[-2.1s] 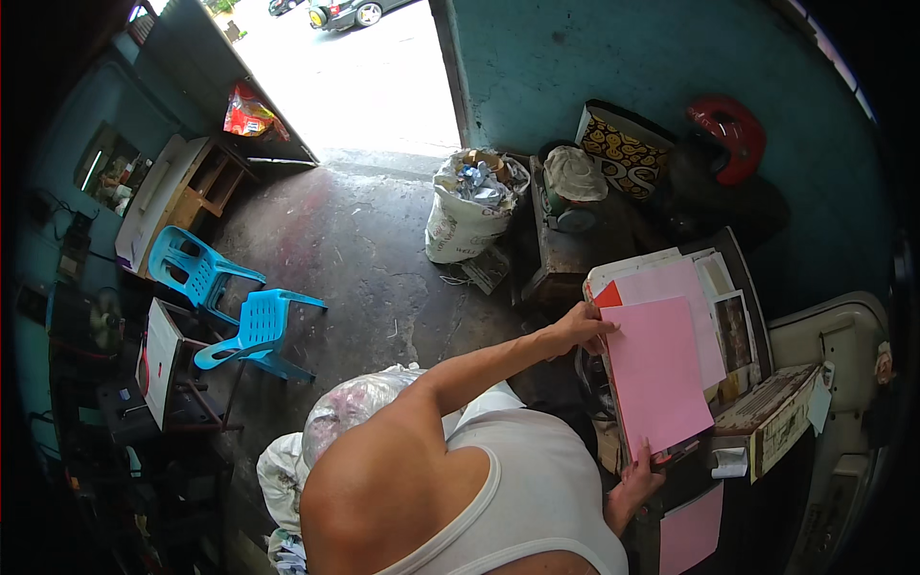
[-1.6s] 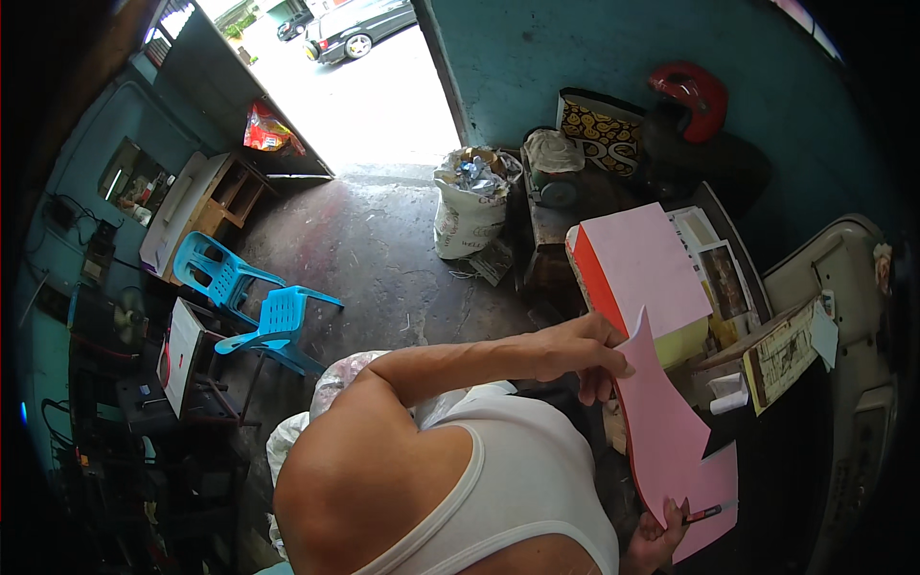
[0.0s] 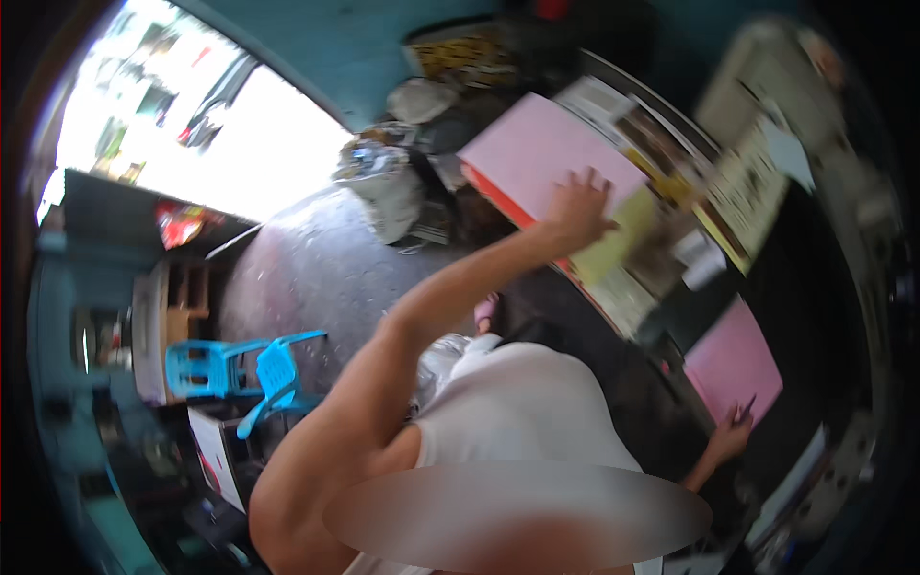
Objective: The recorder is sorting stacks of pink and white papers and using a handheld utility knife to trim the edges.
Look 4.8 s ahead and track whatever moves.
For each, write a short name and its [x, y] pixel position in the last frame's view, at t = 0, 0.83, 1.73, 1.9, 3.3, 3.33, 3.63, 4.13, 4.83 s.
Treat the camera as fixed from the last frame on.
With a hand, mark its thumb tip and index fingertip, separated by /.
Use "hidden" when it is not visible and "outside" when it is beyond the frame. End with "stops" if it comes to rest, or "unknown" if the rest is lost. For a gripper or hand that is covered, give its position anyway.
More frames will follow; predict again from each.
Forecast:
black and red utility knife: [743, 411] [653, 315] [619, 311] [617, 311] [621, 305] [622, 304] [623, 254] [623, 181] [627, 183]
left hand: [615, 230]/[605, 189] [612, 201]/[606, 184] [597, 181]/[620, 157] [589, 176]/[609, 163] [606, 207]/[607, 178] [606, 206]/[606, 177] [603, 200]/[596, 170] [602, 195]/[593, 158] [601, 198]/[593, 160]
right hand: [735, 402]/[743, 407] [643, 312]/[651, 315] [615, 316]/[623, 310] [614, 317]/[622, 312] [618, 310]/[623, 309] [618, 308]/[623, 307] [612, 253]/[610, 256] [605, 185]/[599, 192] [608, 187]/[601, 191]

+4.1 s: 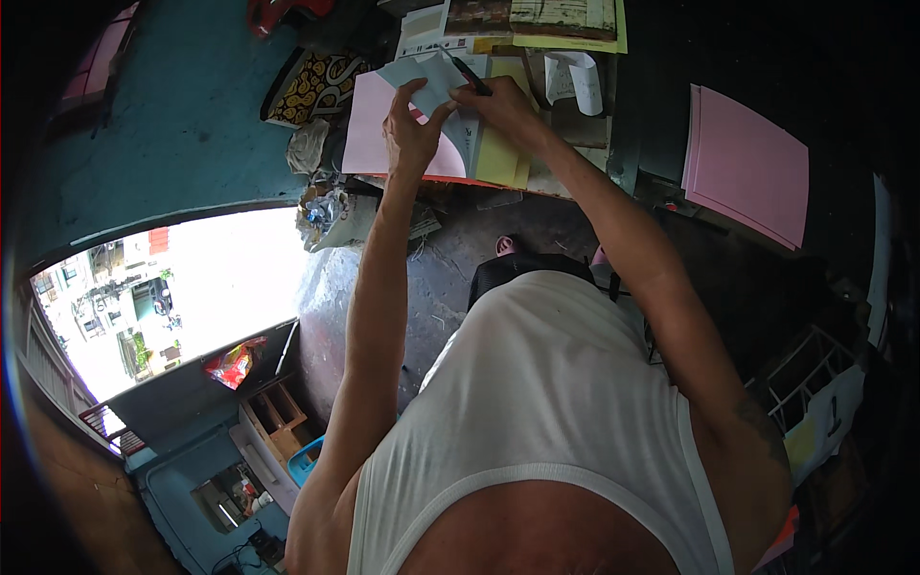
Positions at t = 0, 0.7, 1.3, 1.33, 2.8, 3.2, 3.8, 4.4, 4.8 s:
black and red utility knife: [470, 76] [475, 74] [507, 140] [508, 145] [468, 187] [408, 182] [367, 190] [512, 151] [526, 164]
pale pink paper sheets: [402, 125] [403, 124] [396, 125] [397, 126] [431, 115] [431, 115] [431, 115] [426, 119] [432, 126]
left hand: [457, 105]/[424, 85] [460, 108]/[428, 84] [451, 105]/[428, 78] [450, 104]/[426, 77] [386, 155]/[382, 128] [342, 165]/[337, 146] [328, 169]/[332, 156] [356, 170]/[352, 160] [365, 182]/[361, 178]
right hand: [453, 96]/[462, 103] [459, 93]/[462, 100] [520, 147]/[520, 142] [523, 152]/[523, 148] [476, 201]/[474, 184] [413, 191]/[412, 176] [378, 199]/[378, 188] [496, 153]/[510, 160] [510, 178]/[517, 183]

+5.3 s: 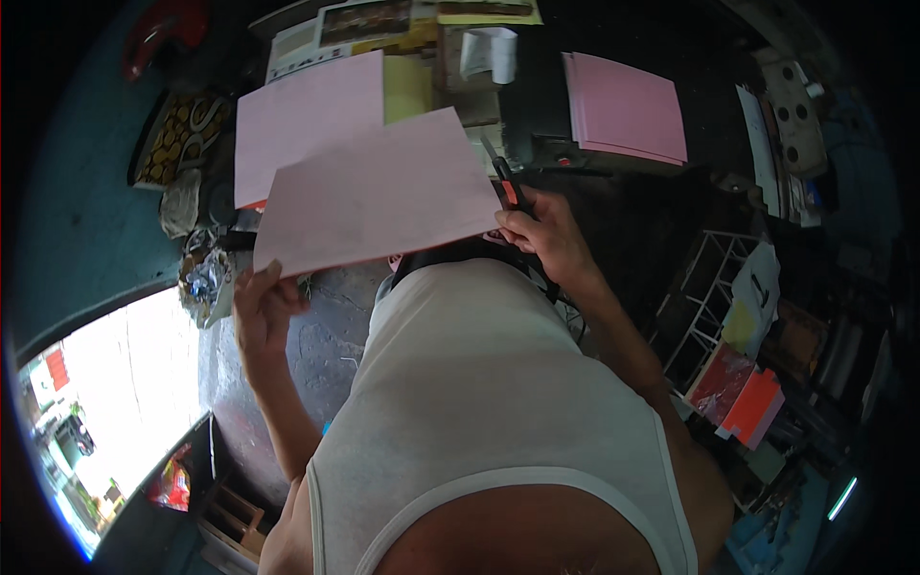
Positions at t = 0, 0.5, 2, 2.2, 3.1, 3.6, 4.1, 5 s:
black and red utility knife: [507, 184] [748, 165] [575, 172] [491, 169] [507, 167] [509, 169] [501, 173] [392, 82]
pale pink paper sheets: [377, 194] [648, 125] [623, 102] stops
left hand: [272, 262]/[289, 254] [599, 131]/[596, 143] [385, 116]/[352, 108] [379, 109]/[346, 102] [369, 107]/[344, 107] [362, 99]/[360, 82] [379, 123]/[362, 92] [368, 120]/[354, 90]
right hand: [506, 214]/[512, 225] [736, 175]/[730, 171] [561, 174]/[568, 162] [493, 180]/[498, 162] [501, 182]/[503, 173] [504, 181]/[510, 176] [496, 186]/[501, 178] [373, 99]/[381, 111]

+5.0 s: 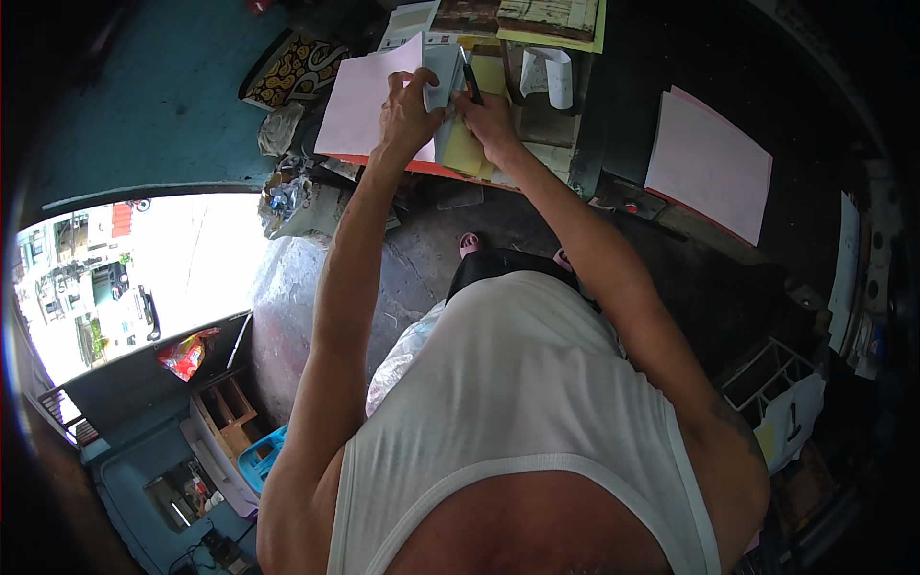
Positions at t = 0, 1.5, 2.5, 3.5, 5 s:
black and red utility knife: [471, 82] [471, 163] [420, 174] [384, 165] [834, 313]
pale pink paper sheets: [375, 101] [393, 106] [393, 106] [393, 106] [758, 197]
left hand: [441, 112]/[434, 81] [443, 114]/[438, 72] [329, 148]/[331, 125] [321, 155]/[323, 142] [667, 162]/[657, 165]
right hand: [450, 94]/[456, 107] [477, 168]/[471, 158] [420, 183]/[423, 168] [389, 177]/[391, 171] [814, 301]/[808, 309]

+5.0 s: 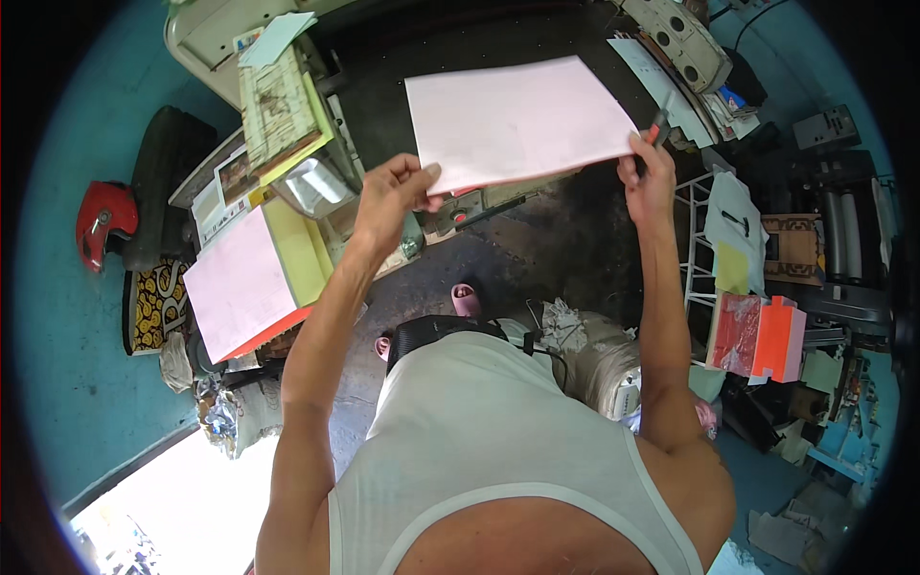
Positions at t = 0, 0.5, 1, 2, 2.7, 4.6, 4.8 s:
black and red utility knife: [657, 126] [578, 163] [446, 280] [387, 253] [366, 264] [289, 221] [289, 220]
pale pink paper sheets: [517, 122] [490, 137] stops
left hand: [435, 168]/[431, 177] [431, 179]/[423, 167] [282, 257]/[249, 252] [276, 249]/[253, 247] [281, 250]/[254, 242] [270, 221]/[256, 205] [267, 222]/[254, 205]
right hand: [634, 138]/[635, 148] [567, 168]/[577, 164] [436, 283]/[439, 274] [380, 268]/[386, 267] [355, 279]/[362, 273] [281, 241]/[278, 235] [281, 241]/[278, 236]

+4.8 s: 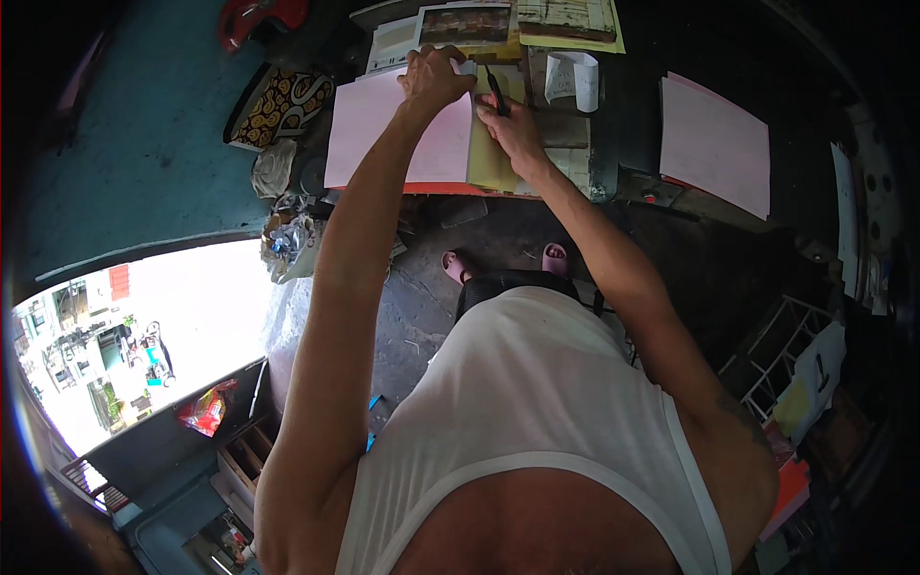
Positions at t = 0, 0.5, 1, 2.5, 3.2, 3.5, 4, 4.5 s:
black and red utility knife: [496, 93] [492, 92] [495, 92] [496, 182] [469, 196] [428, 190] [362, 189] [414, 195]
left hand: [468, 82]/[461, 58] [463, 80]/[456, 56] [464, 77]/[452, 55] [421, 93]/[430, 71] [335, 207]/[341, 189] [318, 231]/[319, 212] [299, 243]/[298, 225] [336, 188]/[331, 169]
right hand: [477, 108]/[474, 102] [471, 106]/[475, 104] [476, 108]/[478, 100] [511, 185]/[498, 176] [485, 207]/[472, 192] [436, 199]/[430, 184] [366, 194]/[362, 183] [416, 199]/[412, 186]

